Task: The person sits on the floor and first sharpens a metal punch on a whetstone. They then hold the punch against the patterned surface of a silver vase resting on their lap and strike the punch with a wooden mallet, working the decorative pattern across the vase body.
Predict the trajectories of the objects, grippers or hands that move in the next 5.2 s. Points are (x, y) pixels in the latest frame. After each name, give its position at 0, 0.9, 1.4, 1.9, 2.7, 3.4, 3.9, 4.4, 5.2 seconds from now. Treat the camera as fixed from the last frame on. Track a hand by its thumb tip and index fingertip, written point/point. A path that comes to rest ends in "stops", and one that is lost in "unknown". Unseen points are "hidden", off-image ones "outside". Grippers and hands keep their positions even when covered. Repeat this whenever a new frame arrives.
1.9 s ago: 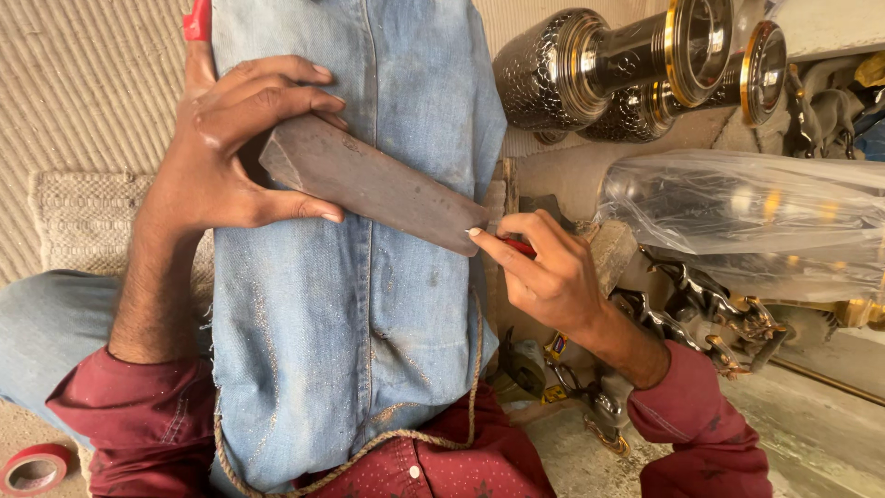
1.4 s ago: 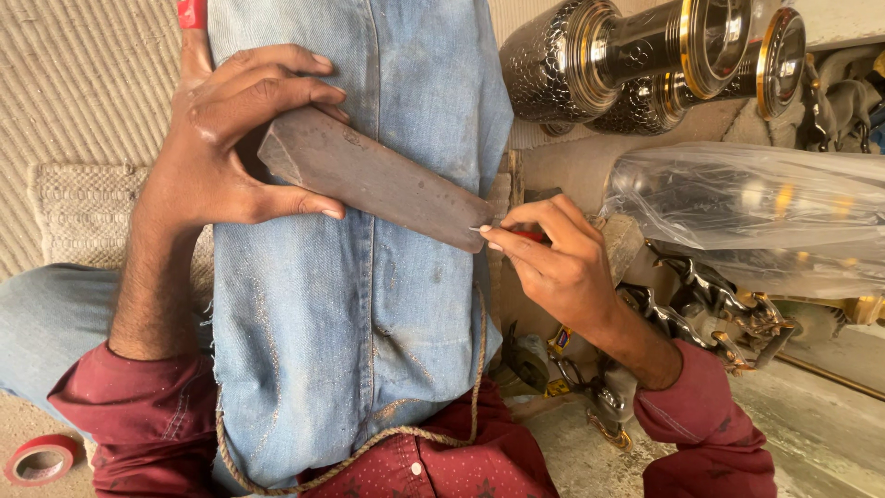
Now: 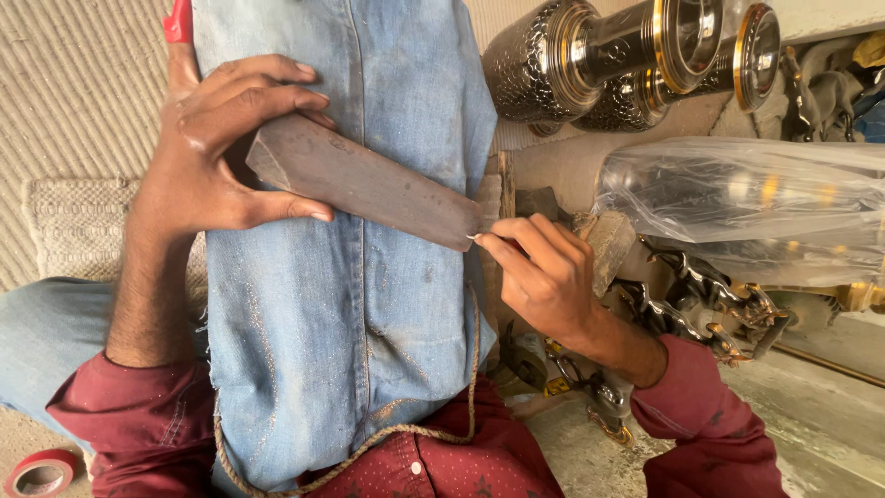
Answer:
short grey whetstone: (362, 181) (368, 189) (362, 187) (341, 178) (359, 188) (369, 180) (361, 175) stops
red-handled metal punch: (487, 241) (467, 240) (420, 213) (358, 175) (402, 193) (454, 221) (463, 223) (422, 202) (460, 226)
left hand: (335, 217)/(319, 105) (361, 231)/(348, 105) (359, 221)/(343, 97) (357, 227)/(341, 94) (351, 225)/(338, 92) (351, 214)/(338, 85) (353, 210)/(340, 76) (348, 210)/(332, 73) (348, 216)/(336, 79)
right hand: (506, 243)/(485, 231) (472, 232)/(449, 219) (450, 218)/(421, 200) (402, 196)/(387, 180) (440, 207)/(414, 186) (474, 222)/(444, 202) (470, 208)/(436, 191) (449, 219)/(419, 190) (469, 221)/(443, 205)

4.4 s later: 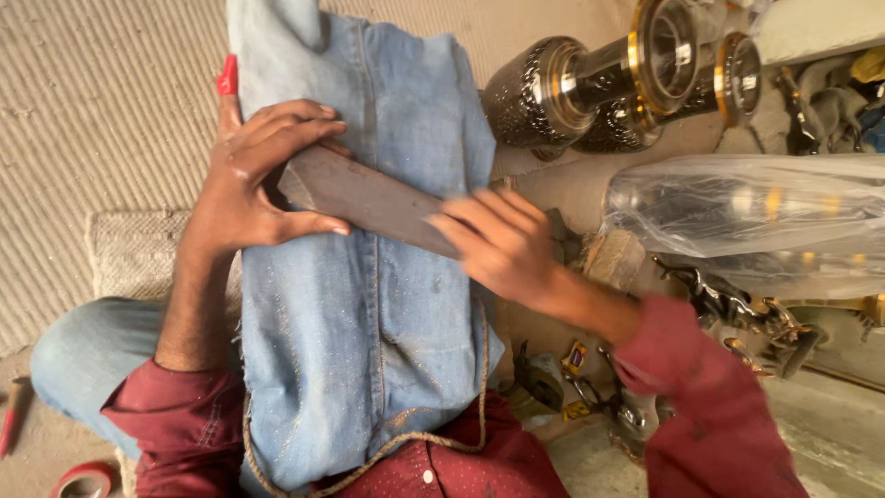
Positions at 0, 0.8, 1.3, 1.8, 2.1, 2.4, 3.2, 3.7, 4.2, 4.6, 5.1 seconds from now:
short grey whetstone: (376, 202) (378, 201) (371, 202) (353, 194) (375, 204) (371, 206) (355, 193) (371, 201) stops
red-handled metal punch: (433, 221) (469, 242) (433, 224) (371, 180) (459, 243) (429, 225) (387, 193) (438, 227) (473, 249) (466, 241) (467, 237)
right hand: (458, 236)/(430, 211) (477, 237)/(452, 224) (463, 235)/(430, 216) (424, 209)/(398, 191) (469, 233)/(437, 213) (462, 242)/(439, 218) (439, 218)/(417, 200) (468, 234)/(433, 213) (481, 244)/(448, 220) stops

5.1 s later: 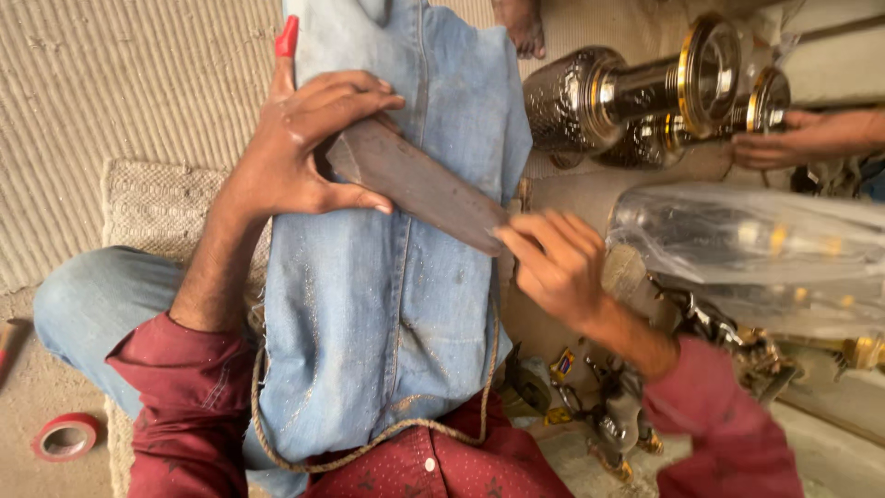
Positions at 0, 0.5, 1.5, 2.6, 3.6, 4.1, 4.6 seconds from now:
short grey whetstone: (418, 184) (411, 181) (388, 169) (411, 184) (411, 187) (407, 191) (407, 195)
red-handled metal punch: (499, 232) (459, 196) (409, 155) (476, 216) (505, 244) (509, 253) (509, 259)
left hand: (412, 215)/(418, 91) (409, 217)/(415, 94) (408, 215)/(416, 94) (410, 218)/(416, 94) (391, 218)/(392, 108) (374, 229)/(375, 119) (374, 236)/(385, 121)
right hand: (515, 236)/(488, 214) (484, 221)/(461, 190) (471, 196)/(450, 178) (499, 226)/(470, 199) (528, 251)/(512, 243) (518, 255)/(509, 250) (517, 260)/(510, 253)

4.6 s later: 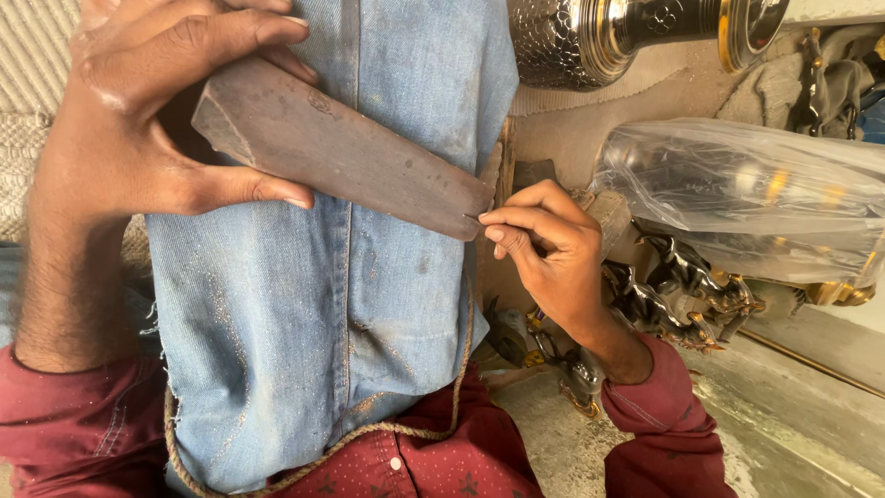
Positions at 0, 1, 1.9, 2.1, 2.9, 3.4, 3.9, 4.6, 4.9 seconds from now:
short grey whetstone: (343, 149) (348, 148) (336, 137) (348, 142) (339, 127) (355, 138) (356, 137) (348, 135) (297, 107)
red-handled metal punch: (484, 221) (507, 218) (402, 153) (449, 187) (396, 141) (464, 201) (469, 194) (439, 189) (327, 95)
left hand: (304, 207)/(296, 37) (312, 198)/(296, 31) (322, 189)/(302, 9) (340, 186)/(329, 16) (338, 185)/(331, 8) (340, 180)/outside (345, 185)/(332, 1) (343, 181)/outside (342, 180)/outside
right hand: (493, 223)/(486, 215) (506, 223)/(486, 213) (461, 187)/(437, 167) (484, 200)/(454, 180) (447, 175)/(411, 138) (480, 192)/(444, 166) (481, 194)/(447, 163) (462, 196)/(427, 158) (404, 158)/(382, 129)

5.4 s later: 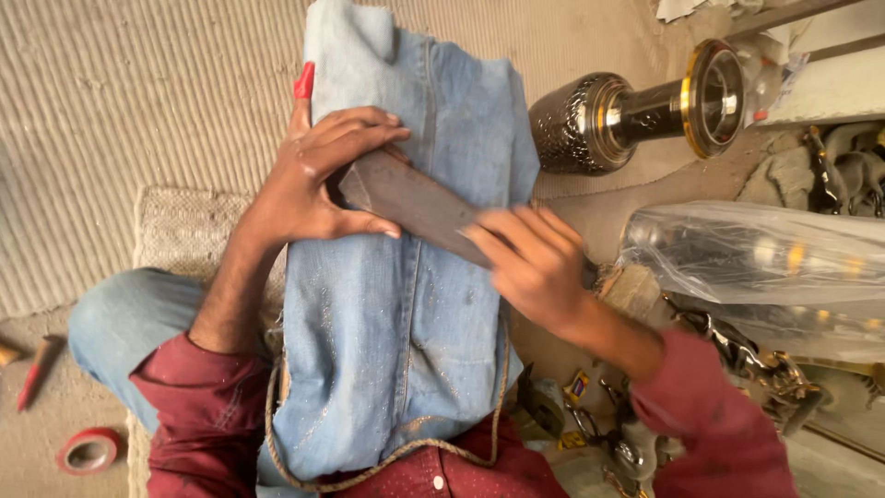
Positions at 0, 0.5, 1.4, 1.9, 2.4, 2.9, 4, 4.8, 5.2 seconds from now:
short grey whetstone: (418, 206) (429, 209) (424, 206) (406, 197) (380, 185) (404, 197) (400, 193) (412, 202) (414, 207)
red-handled metal punch: (467, 231) (503, 262) (490, 248) (436, 207) (390, 173) (437, 207) (426, 189) (456, 209) (497, 254)
left hand: (408, 241)/(415, 132) (411, 236)/(411, 126) (413, 239)/(415, 124) (409, 241)/(412, 128) (408, 235)/(409, 122) (400, 240)/(403, 131) (400, 235)/(401, 125) (405, 238)/(406, 124) (390, 236)/(394, 123)
right hand: (485, 237)/(458, 209) (514, 264)/(493, 241) (510, 252)/(484, 230) (477, 235)/(457, 215) (446, 215)/(430, 193) (476, 234)/(451, 207) (471, 218)/(447, 198) (479, 228)/(455, 203) (526, 267)/(510, 253)

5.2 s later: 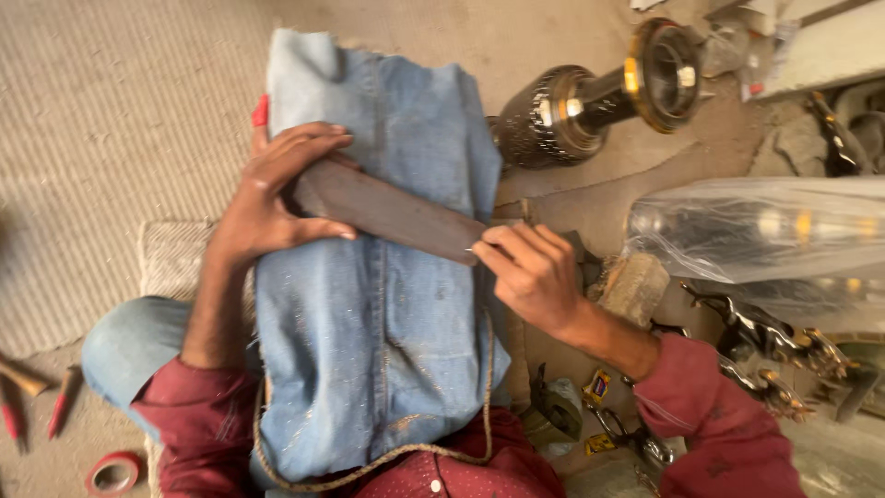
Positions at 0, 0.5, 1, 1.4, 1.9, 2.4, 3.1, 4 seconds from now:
short grey whetstone: (387, 213) (358, 227) (36, 97) (72, 105) (73, 112) stops
red-handled metal punch: (476, 250) (690, 155) (651, 139) (659, 135) (789, 176) hidden hidden hidden
patterned silver vase with gold rims: (556, 116) (556, 116) (558, 114) (557, 115) (649, 171) (640, 252) (408, 266) (413, 279)
thin twisted rope: (416, 448) (416, 448) (416, 448) (416, 448) (416, 448) (416, 448) (416, 448) (464, 374)
left hand: (361, 241)/(353, 135) (395, 297)/(339, 152) (133, 107)/outside (90, 111)/outside (142, 270)/(103, 236) (491, 374)/(479, 278) (407, 395)/(370, 362) (323, 468)/(332, 445)
right hand: (507, 261)/(488, 248) (647, 135)/(690, 106) (610, 116)/(650, 96) (630, 100)/(654, 100) (735, 130)/(767, 126) unknown

